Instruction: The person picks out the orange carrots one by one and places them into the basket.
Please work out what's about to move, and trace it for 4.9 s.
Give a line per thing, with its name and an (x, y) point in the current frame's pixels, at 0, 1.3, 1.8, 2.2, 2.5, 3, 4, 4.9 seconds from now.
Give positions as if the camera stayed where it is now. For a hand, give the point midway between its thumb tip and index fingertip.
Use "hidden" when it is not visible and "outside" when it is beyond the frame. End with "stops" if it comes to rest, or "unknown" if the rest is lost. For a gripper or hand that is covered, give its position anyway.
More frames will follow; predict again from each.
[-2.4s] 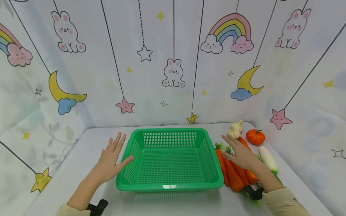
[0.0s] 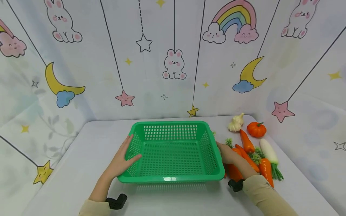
long orange carrot: hidden (226, 145) (219, 142) (210, 138) (204, 137) (191, 135) (172, 137) (159, 150)
right hand: (213, 149) (224, 138) (217, 134) (208, 131) (202, 130) (189, 129) (168, 132) (155, 147)

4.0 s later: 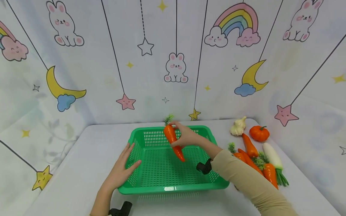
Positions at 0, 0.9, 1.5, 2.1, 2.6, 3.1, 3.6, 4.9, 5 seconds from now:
long orange carrot: (174, 141) (160, 154) (153, 163) (148, 166) stops
right hand: (170, 136) (156, 151) (150, 158) (145, 161) (150, 151) (158, 144) (179, 140) (228, 146) (230, 148)

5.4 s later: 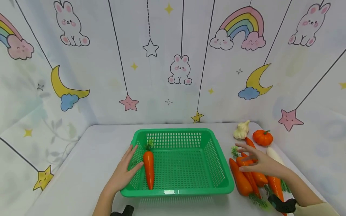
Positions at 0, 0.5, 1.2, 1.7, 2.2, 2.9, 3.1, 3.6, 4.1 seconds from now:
short thick orange carrot: (241, 178) (241, 178) (241, 178) (238, 181) (235, 181) (236, 165) (236, 161) (227, 156) (216, 156)
right hand: (240, 156) (242, 163) (238, 170) (233, 175) (233, 176) (237, 162) (238, 157) (230, 150) (217, 150)

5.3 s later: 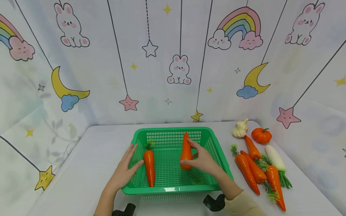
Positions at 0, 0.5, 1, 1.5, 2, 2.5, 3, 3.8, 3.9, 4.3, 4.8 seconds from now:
short thick orange carrot: (187, 154) (176, 156) (164, 159) (161, 162) (158, 167) (159, 169) (161, 169) (164, 168) stops
right hand: (185, 150) (174, 154) (162, 157) (158, 161) (156, 170) (156, 173) (156, 170) (175, 162) (179, 161) (199, 156) (225, 151)

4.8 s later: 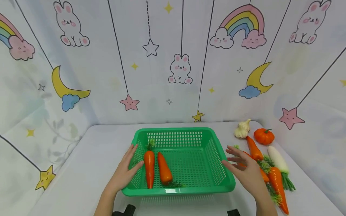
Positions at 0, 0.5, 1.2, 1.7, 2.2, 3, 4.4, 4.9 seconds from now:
long orange carrot: (248, 174) (248, 174) (248, 174) (248, 173) (242, 172) (239, 170) (236, 151) (221, 148)
right hand: (227, 153) (243, 153) (250, 160) (246, 161) (239, 164) (240, 161) (237, 143) (221, 138)

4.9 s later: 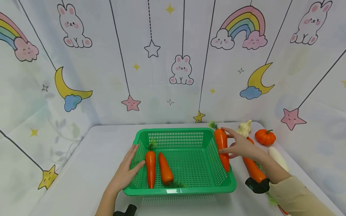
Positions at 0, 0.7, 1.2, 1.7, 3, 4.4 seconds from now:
long orange carrot: (222, 148) (198, 145) (183, 152) (178, 158) (168, 166) (169, 167)
right hand: (222, 139) (196, 138) (181, 145) (174, 152) (165, 160) (172, 151)

